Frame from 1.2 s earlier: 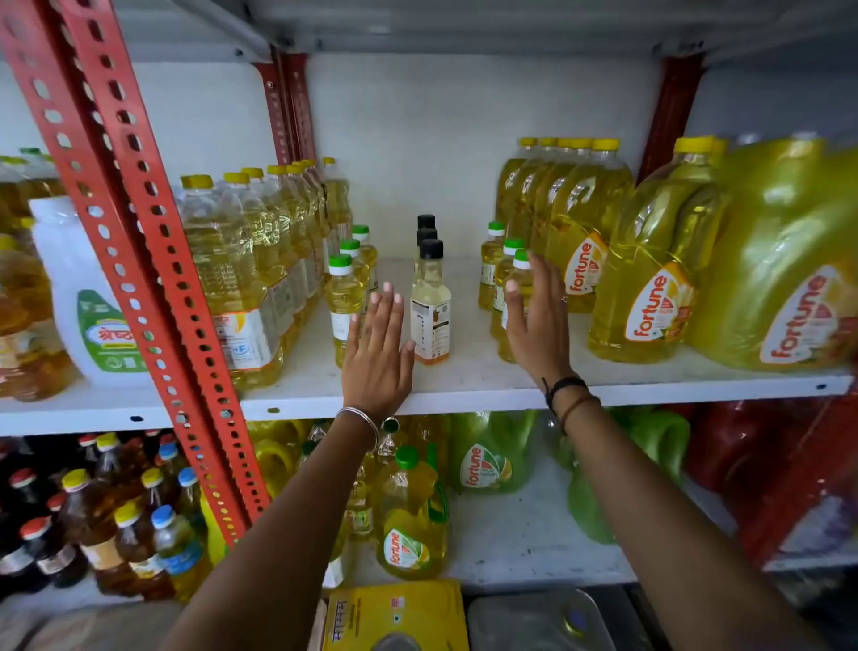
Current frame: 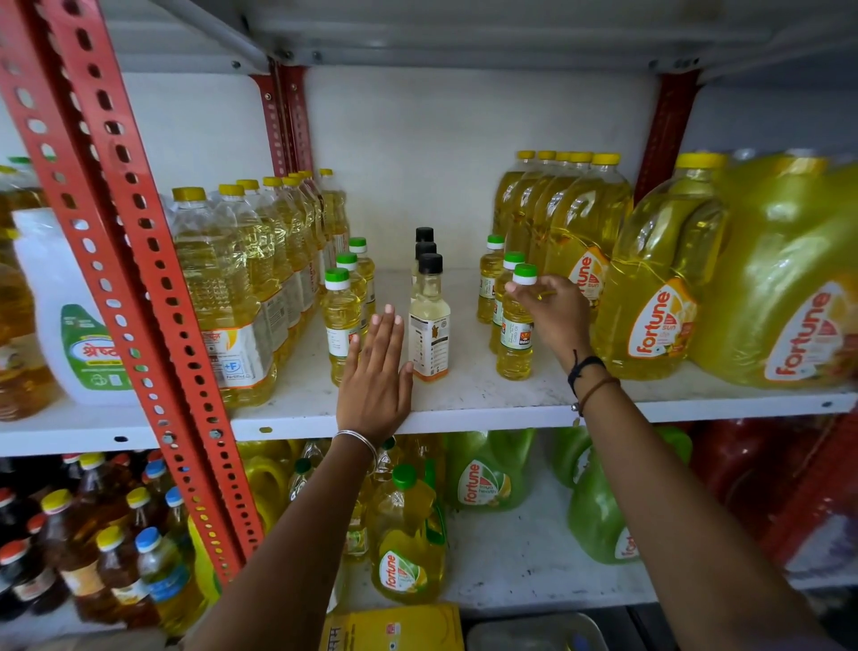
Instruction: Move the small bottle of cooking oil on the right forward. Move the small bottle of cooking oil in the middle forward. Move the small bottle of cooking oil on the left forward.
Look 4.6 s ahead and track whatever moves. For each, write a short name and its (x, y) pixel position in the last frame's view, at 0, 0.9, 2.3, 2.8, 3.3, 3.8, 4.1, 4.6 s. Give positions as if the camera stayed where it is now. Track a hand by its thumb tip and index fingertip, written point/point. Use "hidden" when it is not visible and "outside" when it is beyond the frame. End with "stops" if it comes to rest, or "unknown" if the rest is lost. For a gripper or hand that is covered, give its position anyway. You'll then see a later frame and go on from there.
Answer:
small green-capped oil bottle: (517, 326) (534, 347) (537, 339) stops
small black-capped oil bottle: (429, 322) (429, 322) (428, 325) (423, 326) (428, 328) (434, 345) (433, 346) (443, 335)
left hand: (407, 360)/(393, 316) (408, 360)/(394, 317) (354, 355)/(339, 307) (355, 356)/(342, 310) (355, 356)/(342, 310) (355, 357)/(343, 312) (349, 356)/(336, 311) (251, 306)/(230, 251)
right hand: (508, 282)/(522, 286) (534, 301)/(539, 299) (419, 288)/(435, 284) (401, 285)/(434, 287) (420, 292)/(432, 279) (424, 301)/(436, 286) (420, 306)/(440, 289) (350, 290)/(362, 273)

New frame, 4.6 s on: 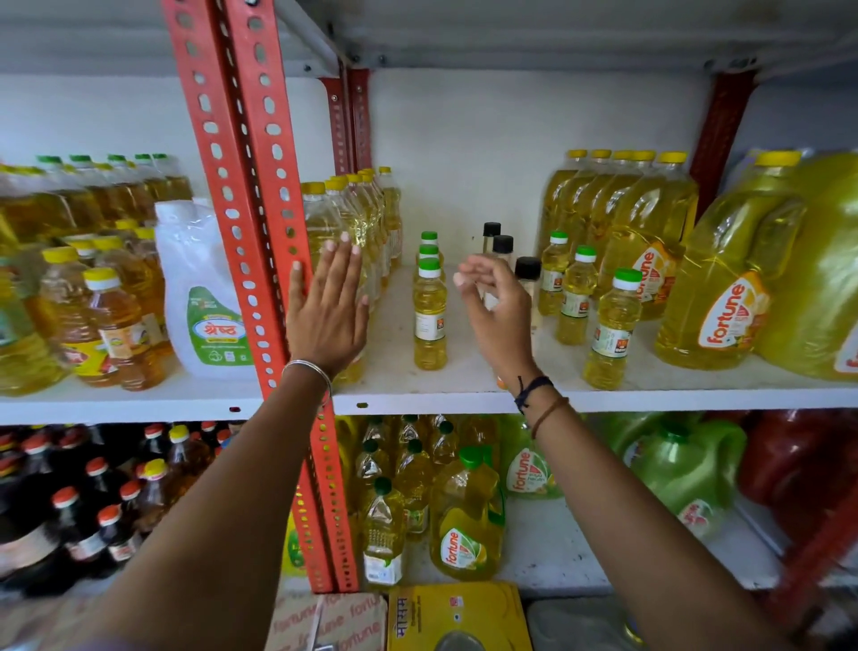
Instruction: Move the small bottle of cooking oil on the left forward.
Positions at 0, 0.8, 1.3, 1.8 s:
right hand: (460, 276)/(467, 261) (403, 274)/(434, 270) (405, 275)/(428, 279) (414, 287)/(428, 282)

